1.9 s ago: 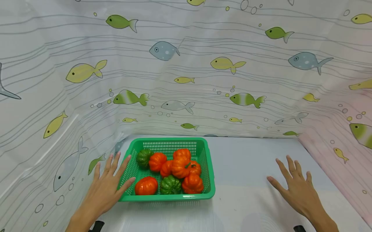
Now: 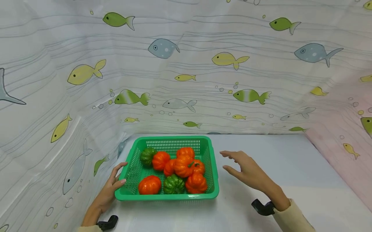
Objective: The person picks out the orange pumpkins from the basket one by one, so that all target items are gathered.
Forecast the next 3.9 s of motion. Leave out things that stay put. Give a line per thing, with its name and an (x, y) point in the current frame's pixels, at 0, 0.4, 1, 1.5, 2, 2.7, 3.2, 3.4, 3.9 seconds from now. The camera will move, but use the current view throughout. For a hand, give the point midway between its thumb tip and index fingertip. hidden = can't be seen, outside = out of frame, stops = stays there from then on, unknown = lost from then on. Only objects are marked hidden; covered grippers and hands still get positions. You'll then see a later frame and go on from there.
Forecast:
small orange pumpkin: (184, 166) (184, 166) (184, 166) (184, 166) (181, 166) (187, 165) (195, 158) (202, 157) (217, 156)
right hand: (218, 161) (201, 161) (186, 163) (181, 166) (176, 168) (181, 166) (191, 158) (198, 157) (215, 157)

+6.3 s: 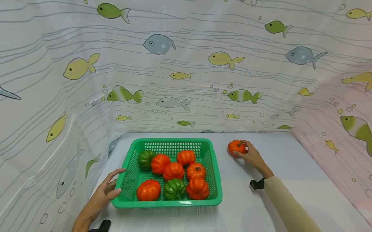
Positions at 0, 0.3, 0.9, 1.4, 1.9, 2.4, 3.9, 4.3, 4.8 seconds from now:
small orange pumpkin: (148, 191) (148, 191) (148, 191) (148, 191) (148, 191) (148, 191) (149, 183) (150, 183) (149, 178)
right hand: (235, 147) (235, 143) (210, 134) (187, 143) (169, 156) (153, 177) (143, 187) (142, 191) (141, 181)

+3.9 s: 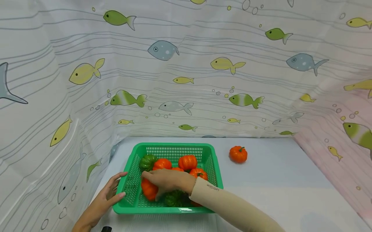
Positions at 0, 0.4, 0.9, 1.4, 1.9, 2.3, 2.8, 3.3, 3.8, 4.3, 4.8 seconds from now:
small orange pumpkin: (151, 188) (152, 188) (151, 182) (158, 174) (170, 167) (183, 161) (197, 157) (213, 156) (226, 158) (242, 158) (258, 158)
right hand: (144, 192) (144, 195) (143, 185) (148, 177) (162, 168) (176, 162) (192, 157) (208, 157) (222, 158) (239, 159) (255, 158)

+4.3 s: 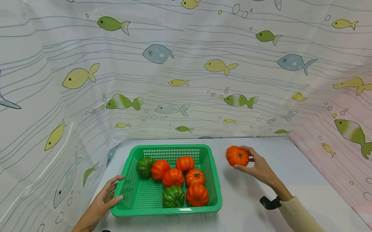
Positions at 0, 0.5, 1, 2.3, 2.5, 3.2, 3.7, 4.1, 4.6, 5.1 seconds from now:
small orange pumpkin: (237, 157) (253, 157) (257, 155) (252, 155) stops
right hand: (235, 158) (251, 157) (255, 154) (252, 145) (250, 141) (222, 136) (198, 140) (179, 147) (161, 160) (153, 165)

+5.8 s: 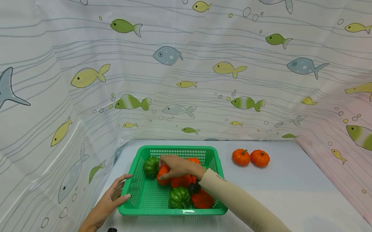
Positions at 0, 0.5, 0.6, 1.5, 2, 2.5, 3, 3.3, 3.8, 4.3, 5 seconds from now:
small orange pumpkin: (166, 174) (165, 174) (165, 174) (169, 162) (177, 158) (186, 157) (197, 156) (204, 155) (216, 156) (234, 158) (265, 160)
right hand: (156, 173) (155, 177) (155, 177) (163, 162) (173, 157) (183, 156) (193, 154) (201, 154) (212, 156) (232, 158) (263, 159)

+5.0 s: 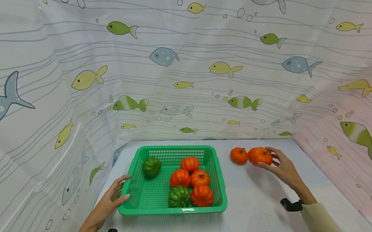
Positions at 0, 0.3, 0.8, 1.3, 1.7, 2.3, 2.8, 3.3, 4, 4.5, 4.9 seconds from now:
small orange pumpkin: (262, 157) (273, 157) (279, 155) (277, 157) stops
right hand: (260, 157) (273, 156) (280, 154) (277, 154) (278, 155) (273, 141) (248, 133) (221, 135) (189, 147) (174, 162) (170, 172)

